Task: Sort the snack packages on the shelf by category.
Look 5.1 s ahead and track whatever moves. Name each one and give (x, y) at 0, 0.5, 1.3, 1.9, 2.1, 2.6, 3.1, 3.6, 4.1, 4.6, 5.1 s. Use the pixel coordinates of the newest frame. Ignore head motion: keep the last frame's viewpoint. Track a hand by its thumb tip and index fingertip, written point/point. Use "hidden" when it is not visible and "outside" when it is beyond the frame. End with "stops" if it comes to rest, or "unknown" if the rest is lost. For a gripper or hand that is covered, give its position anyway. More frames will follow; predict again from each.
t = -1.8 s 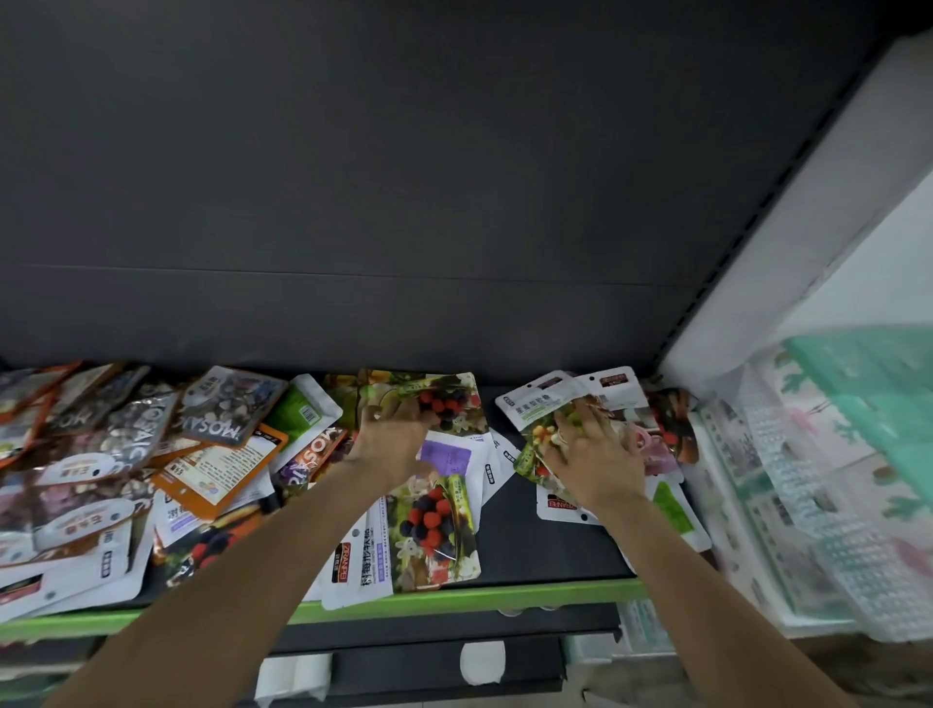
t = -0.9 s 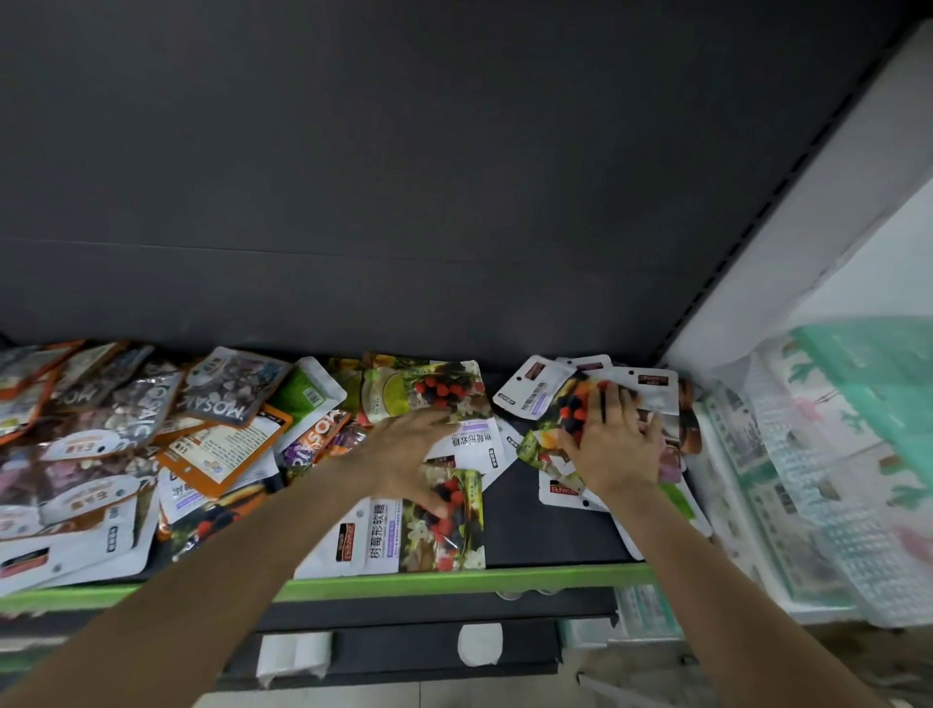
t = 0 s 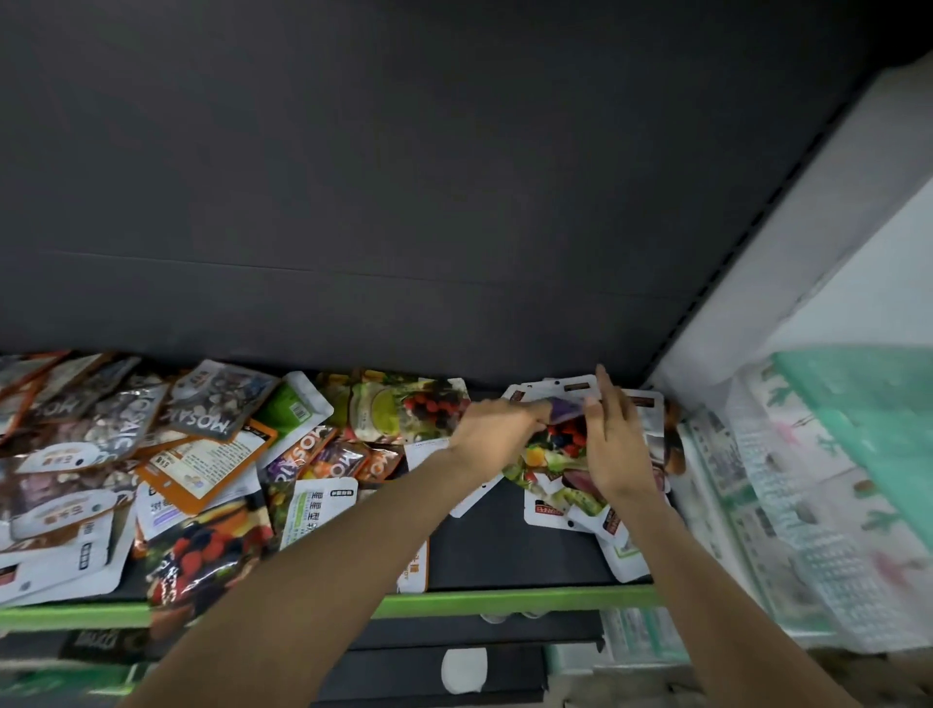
raspberry gummy pouch with purple label: (554, 416) (531, 420) (432, 397) (432, 397) (432, 397) (432, 397) (432, 397) (432, 397) (432, 397) (432, 397) (495, 398)
grey MOSAIC stone candy bag: (413, 566) (413, 566) (200, 401) (148, 412) (172, 408) stops
white and green star gummy pouch: (382, 409) (382, 409) (382, 409) (382, 409) (379, 409) (441, 428) (483, 457) (504, 452) (447, 515) stops
white and green star gummy pouch: hidden hidden hidden (267, 391) (267, 391) (267, 391) (343, 401) (317, 371) (295, 371) (283, 363) (385, 423)
left hand: (531, 411)/(539, 408) (395, 517)/(402, 450) (213, 401)/(226, 386) (329, 417)/(323, 399) (369, 416)/(350, 390) (424, 437)/(446, 439) (379, 442)/(378, 392) (314, 369)/(319, 366) (304, 379)/(313, 380) (299, 373)/(311, 370) (397, 437)/(434, 423)
right hand: (591, 393)/(601, 363) (537, 458)/(535, 393) (434, 444)/(436, 402) (456, 453)/(483, 411) (465, 463)/(477, 415) (504, 368)/(502, 343) (469, 463)/(498, 431) (460, 464)/(467, 423) (429, 451)/(435, 412) (455, 448)/(458, 435) (529, 418)/(531, 392)

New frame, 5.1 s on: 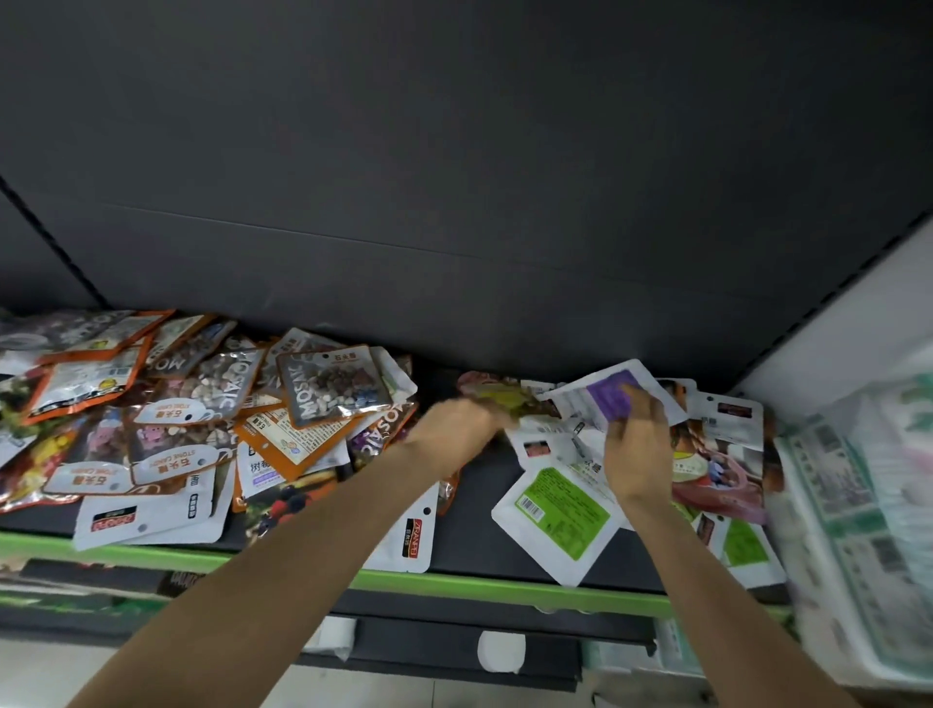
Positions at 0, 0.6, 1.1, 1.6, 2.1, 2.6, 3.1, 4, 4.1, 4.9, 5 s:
raspberry gummy pouch with purple label: (612, 397) (630, 387) stops
grey MOSAIC stone candy bag: (334, 384) (317, 383) (264, 376) (272, 374) (284, 372) (283, 377) (299, 382) (309, 386) (305, 386) (224, 324) (211, 325)
white and green star gummy pouch: (525, 416) (564, 410) (530, 388) stops
white and green star gummy pouch: (405, 533) (405, 533) (358, 520) (508, 441) (628, 432) stops
white and green star gummy pouch: hidden (384, 382) (384, 382) (384, 382) (384, 382) (393, 385) (463, 427) (545, 469) stops
orange MOSAIC fruit candy bag: hidden (360, 456) (360, 456) (360, 456) (360, 456) (360, 456) (360, 456) (353, 457) (346, 440) (310, 418) hidden
left hand: (481, 423)/(517, 412) (369, 442)/(364, 378) (337, 461)/(329, 380) (360, 454)/(339, 381) (333, 464)/(328, 374) (326, 481)/(324, 377) (372, 449)/(370, 383) (313, 438)/(316, 378) (305, 430)/(312, 374) (207, 338)/(214, 310) (202, 350)/(222, 321)
right hand: (620, 417)/(622, 390) (549, 445)/(553, 401) (414, 470)/(436, 468) (482, 440)/(475, 377) (445, 412)/(458, 385) (434, 387)/(434, 390) (518, 430)/(500, 396) (379, 443)/(396, 386) (357, 452)/(380, 388) (338, 439)/(358, 385) (319, 430)/(343, 385)

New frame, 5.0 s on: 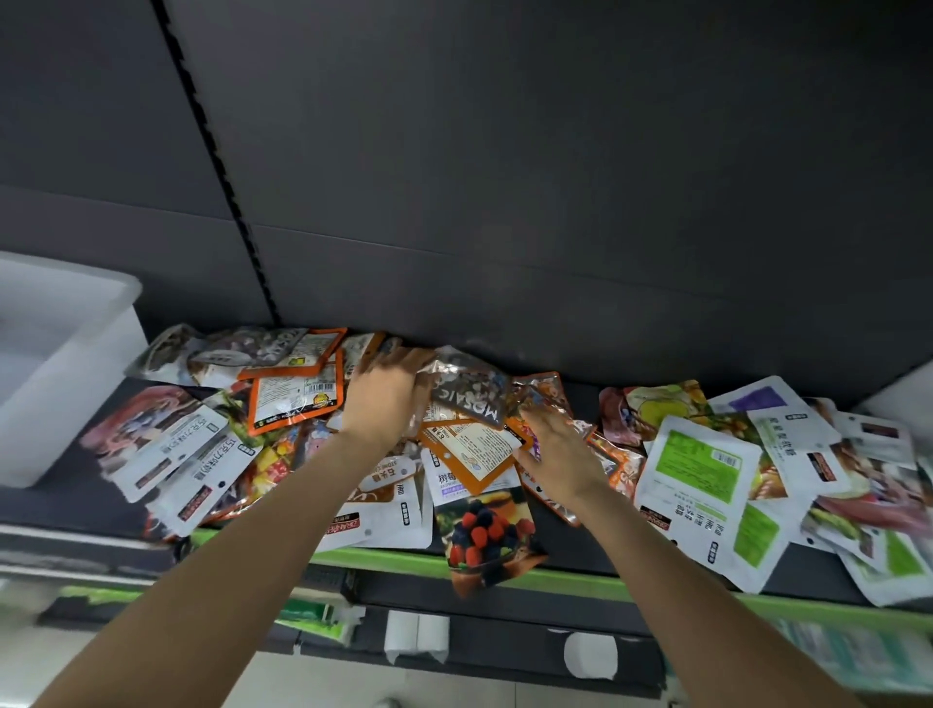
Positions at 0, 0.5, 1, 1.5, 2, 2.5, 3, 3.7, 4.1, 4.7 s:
grey MOSAIC stone candy bag: (434, 348) (364, 352) (317, 350) (311, 346) (270, 361) stops
grey MOSAIC stone candy bag: (466, 387) (466, 387) (470, 382) (387, 360) (356, 354) (351, 348) (345, 348) (335, 355) stops
orange-edged candy bag with printed back: (471, 450) (467, 448) (470, 444) (470, 444) (480, 443) (432, 361) (404, 371) (398, 371) (391, 369) (381, 367)
orange MOSAIC fruit candy bag: hidden hidden hidden hidden hidden hidden hidden (521, 398) (528, 409) (469, 389)
left hand: (423, 370)/(435, 344) (423, 424)/(413, 358) (380, 425)/(364, 351) (336, 372)/(340, 330) (392, 416)/(385, 357) (374, 389)/(360, 355) (394, 402)/(399, 363) (413, 411)/(415, 364) (435, 417)/(419, 370) (455, 421)/(468, 368)
right hand: (512, 444)/(522, 401) (460, 456)/(489, 390) (476, 414)/(484, 371) (407, 404)/(402, 361) (483, 423)/(504, 375) (434, 345)/(434, 323) (470, 387)/(476, 372) (512, 413)/(518, 381) (530, 402)/(545, 384) (486, 431)/(498, 396)

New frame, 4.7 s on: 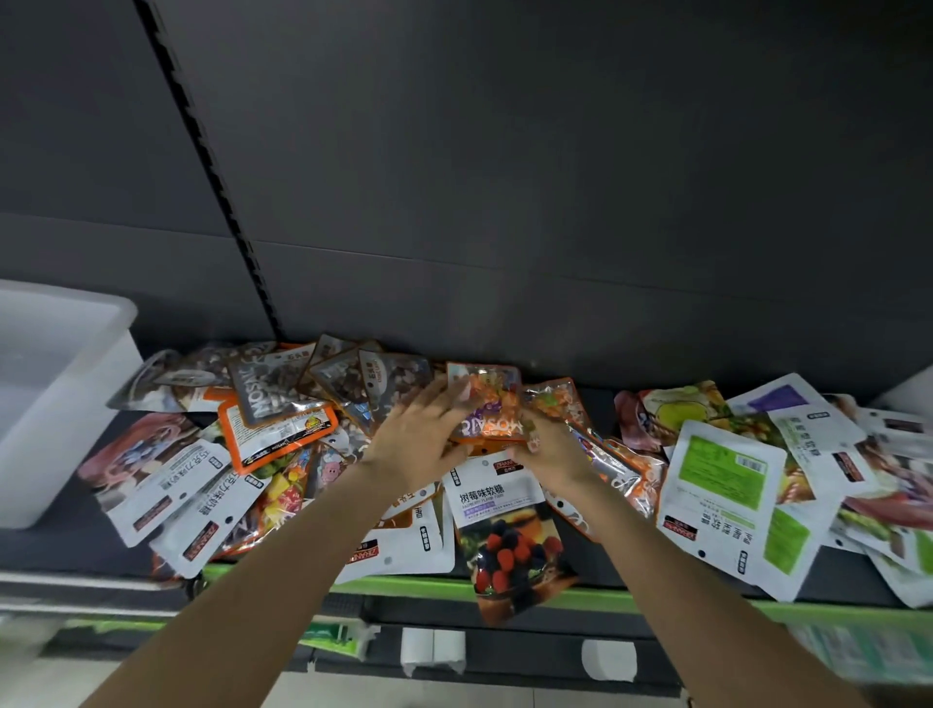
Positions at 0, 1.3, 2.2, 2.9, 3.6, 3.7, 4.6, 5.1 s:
mixed berry candy pouch with white top: (506, 536) (625, 509) (758, 424) (761, 439) stops
orange MOSAIC fruit candy bag: (485, 403) (476, 399) (476, 399) (476, 399) (476, 399) (476, 399) (483, 392) (440, 367)
orange-edged candy bag with printed back: hidden (520, 457) (527, 469) (482, 476) (478, 496) (473, 490) (485, 482) (499, 495)
small orange MOSAIC candy bag: hidden hidden (665, 487) (630, 475) (597, 506) (594, 491) stops
left hand: (474, 438)/(484, 382) (606, 505)/(590, 433) (629, 515)/(617, 433) (551, 503)/(542, 430) (465, 501)/(459, 418) (437, 483)/(432, 411) (351, 405)/(338, 361) (263, 389)/(247, 377)
right hand: (505, 446)/(513, 408) (617, 483)/(642, 413) (735, 464)/(723, 416) (618, 490)/(615, 435) (489, 503)/(492, 428) (467, 508)/(478, 421) (459, 440)/(478, 379) (425, 372)/(430, 379)

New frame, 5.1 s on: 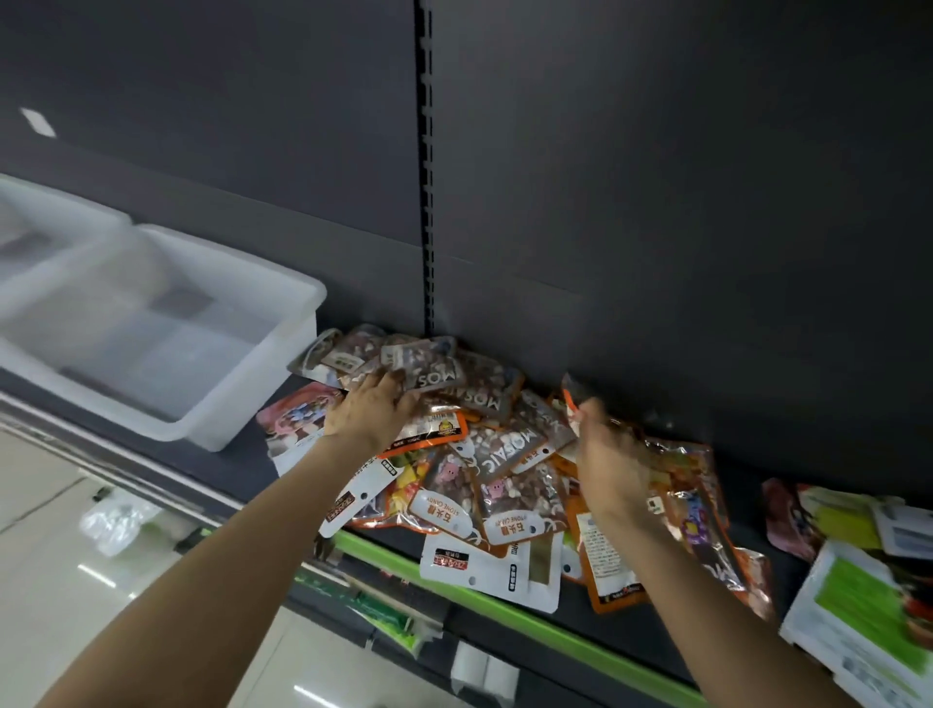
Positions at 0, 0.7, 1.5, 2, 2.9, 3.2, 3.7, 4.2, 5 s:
orange MOSAIC fruit candy bag: (576, 404) (463, 380) (365, 343) stops
orange-edged candy bag with printed back: (609, 555) (609, 555) (609, 555) (609, 555) (609, 555) (654, 507) (504, 373) (411, 375) (416, 391)
orange MOSAIC fruit candy bag: (703, 533) (703, 533) (703, 533) (703, 533) (672, 477) (673, 436) (534, 419) (476, 420) (493, 390)
left hand: (416, 387)/(401, 372) (480, 419)/(483, 372) (481, 440)/(496, 390) (454, 360)/(469, 325) (610, 510)/(602, 444) (589, 464)/(583, 419) (524, 417)/(497, 320) (442, 394)/(460, 355) (536, 491)/(540, 408)
right hand: (568, 408)/(569, 416) (549, 465)/(572, 431) (639, 440)/(637, 414) (502, 408)/(511, 378) (654, 520)/(707, 463) (673, 450)/(683, 435) (538, 348)/(541, 341) (477, 448)/(505, 385) (634, 446)/(634, 455)

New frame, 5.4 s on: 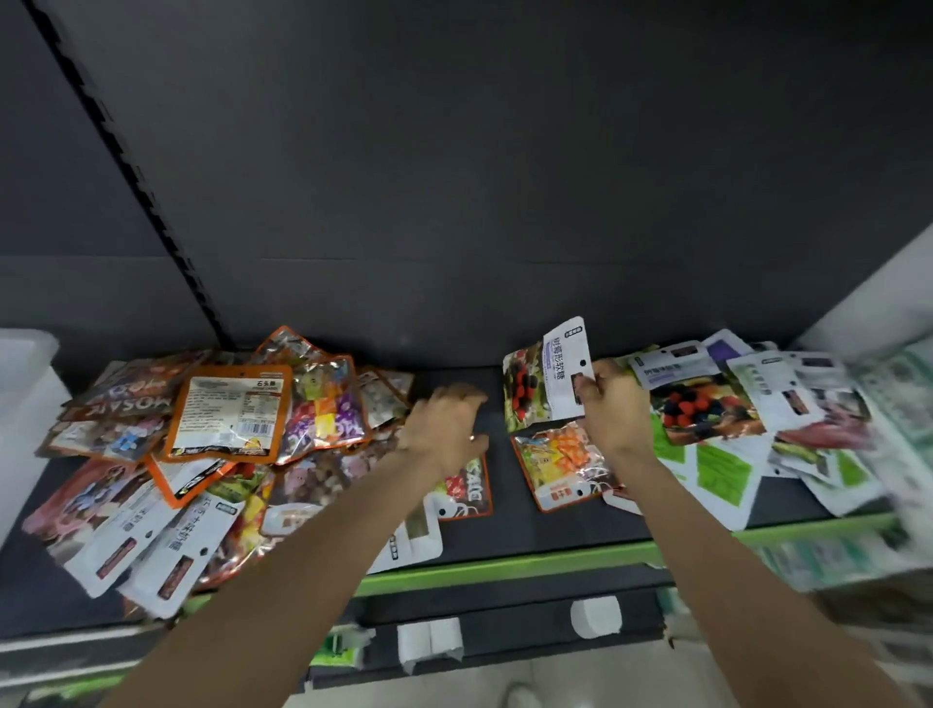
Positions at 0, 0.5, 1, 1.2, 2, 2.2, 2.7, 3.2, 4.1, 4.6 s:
raspberry gummy pouch with purple label: (548, 375) (636, 385) (642, 373) (643, 374) (643, 374) (643, 374) (643, 374) (643, 374) hidden hidden
small orange MOSAIC candy bag: (563, 464) (555, 437) (507, 402) (502, 411) stops
white and green star gummy pouch: (397, 543) (397, 543) (397, 543) (397, 543) (336, 535) (343, 512) (349, 512) (347, 513) (602, 353) (662, 391)
pink and white chocolate candy pouch: (421, 528) (421, 528) (421, 528) (421, 528) (421, 528) (387, 529) (383, 523) (382, 518) (687, 371) (737, 376)
left hand: (490, 431)/(489, 386) (568, 456)/(558, 403) (533, 422)/(515, 377) (489, 437)/(487, 408) (307, 532)/(306, 535) (302, 498)/(302, 496) (303, 504)/(306, 509) (303, 506)/(303, 516) (580, 303)/(580, 308) (662, 437)/(652, 417)
right hand: (581, 375)/(581, 380) (659, 413)/(661, 395) (663, 404)/(655, 366) (574, 424)/(558, 373) (413, 512)/(413, 455) (403, 563)/(404, 480) (409, 558)/(409, 513) (423, 522)/(427, 512) (744, 340)/(739, 342) (733, 405)/(718, 385)

